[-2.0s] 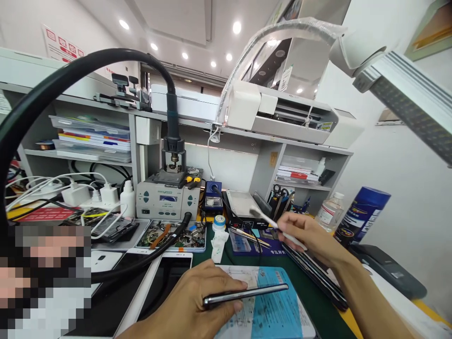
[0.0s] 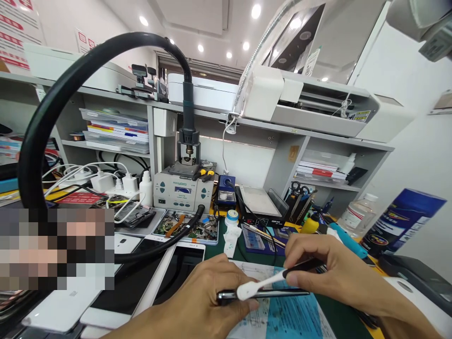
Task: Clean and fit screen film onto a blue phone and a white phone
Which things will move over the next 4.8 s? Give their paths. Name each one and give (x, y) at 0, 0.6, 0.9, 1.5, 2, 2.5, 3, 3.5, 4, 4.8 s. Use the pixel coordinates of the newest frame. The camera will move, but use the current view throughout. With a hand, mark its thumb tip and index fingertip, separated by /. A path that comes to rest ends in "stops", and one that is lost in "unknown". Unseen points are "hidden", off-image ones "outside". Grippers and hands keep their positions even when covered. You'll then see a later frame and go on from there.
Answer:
white toothbrush with black grip: (281, 277) (280, 275) (282, 273) (284, 272) (278, 270) (289, 272) (297, 272) (291, 273) (285, 275) (300, 276)
left hand: (254, 303)/(265, 302) (254, 308)/(261, 299) (254, 305)/(261, 298) (256, 293)/(255, 308) (256, 290)/(237, 308) (257, 292)/(248, 308) (256, 296)/(253, 312) (257, 295)/(252, 313) (255, 296)/(257, 308) (259, 300)/(271, 299)
right hand: (282, 277)/(287, 276) (282, 273)/(288, 274) (281, 271)/(285, 272) (287, 272)/(291, 274) (284, 275)/(287, 275) (290, 277)/(294, 279) (295, 277)/(300, 279) (291, 277)/(297, 280) (288, 281)/(294, 285) (299, 279)/(303, 282)

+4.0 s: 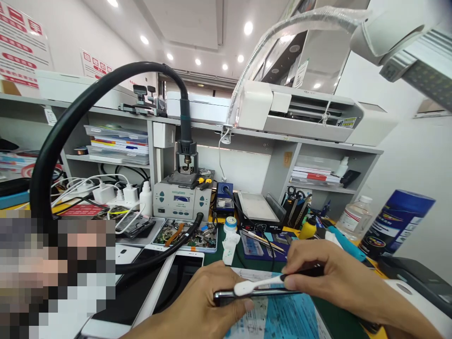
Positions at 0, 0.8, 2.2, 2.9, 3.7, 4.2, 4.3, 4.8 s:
blue smartphone: (258, 294) (259, 295) (262, 312) (259, 303) (260, 308) (264, 314) (266, 313) (260, 284)
white toothbrush with black grip: (279, 279) (294, 280) hidden (255, 250) stops
left hand: (251, 301)/(254, 313) (254, 305)/(266, 303) (253, 329)/(272, 311) (237, 316)/(260, 300) (238, 321)/(256, 295) (245, 326)/(265, 301) (246, 316)/(261, 287) (235, 291)/(223, 236)
right hand: (282, 285)/(289, 289) (294, 283)/(298, 286) unknown

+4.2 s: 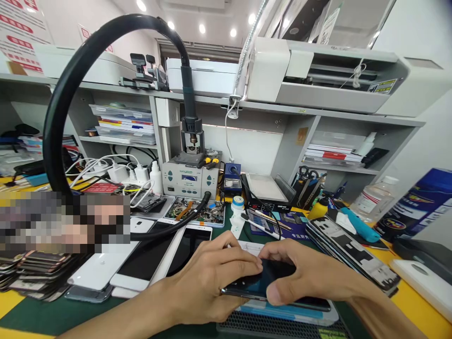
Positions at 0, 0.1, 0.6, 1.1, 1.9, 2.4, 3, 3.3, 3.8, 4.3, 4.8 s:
blue smartphone: (268, 282) (270, 281) (265, 256) (268, 268) (261, 260) (253, 235) (252, 228) (252, 228) (249, 233) (253, 227) (249, 223)
left hand: (249, 290)/(270, 270) (250, 282)/(267, 258) (241, 260)/(229, 211) (231, 249)/(231, 224) (243, 259)/(234, 222) (240, 242)/(224, 207) (237, 238)/(222, 205) (239, 240)/(222, 205) (247, 245)/(227, 216) (247, 244)/(226, 215) (248, 235)/(223, 205)
right hand: (267, 301)/(261, 276) (266, 295)/(264, 274) (256, 259)/(266, 256) (254, 261)/(264, 262) (262, 247)/(258, 235) (268, 226)/(270, 243) (271, 230)/(277, 248) (266, 230)/(273, 244) (246, 240)/(267, 225) (261, 232)/(269, 231) (277, 220)/(274, 246)

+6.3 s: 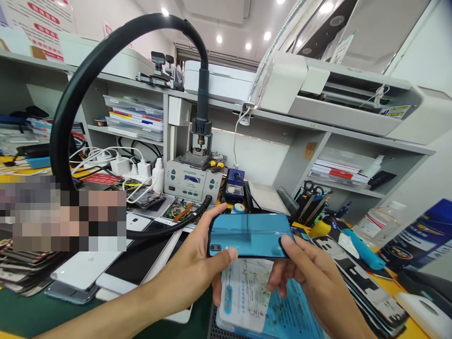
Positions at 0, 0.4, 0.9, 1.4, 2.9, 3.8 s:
blue smartphone: (250, 235) (257, 244) (256, 243) (247, 239) (250, 241) (250, 244)
left hand: (243, 243)/(226, 207) (227, 245)/(227, 215) (219, 238)/(228, 215) (242, 245)/(220, 204) (232, 229)/(235, 225) (235, 230)/(231, 245)
right hand: (278, 235)/(275, 263) (279, 235)/(283, 279) (281, 234)/(293, 280) (272, 247)/(273, 286) (258, 251)/(268, 266) (284, 239)/(262, 263)

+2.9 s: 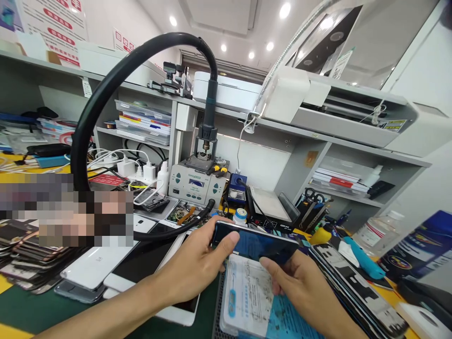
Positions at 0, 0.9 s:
left hand: (239, 234)/(241, 229) (243, 234)/(237, 249)
right hand: (262, 256)/(271, 272) (288, 245)/(265, 268)

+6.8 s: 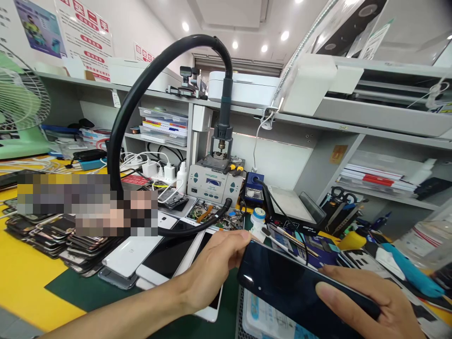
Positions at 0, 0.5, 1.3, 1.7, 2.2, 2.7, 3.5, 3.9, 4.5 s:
blue smartphone: (302, 290) (301, 278) (305, 260) (304, 261) (294, 263) (282, 265) (279, 274) (277, 274) (284, 272)
left hand: (250, 230)/(247, 267) (250, 239)/(272, 261) (250, 257)/(280, 251) (254, 256)/(278, 250) (257, 251)/(261, 262) (264, 248)/(253, 258) (261, 235)/(258, 251) (255, 236)/(258, 251) (249, 234)/(263, 250)

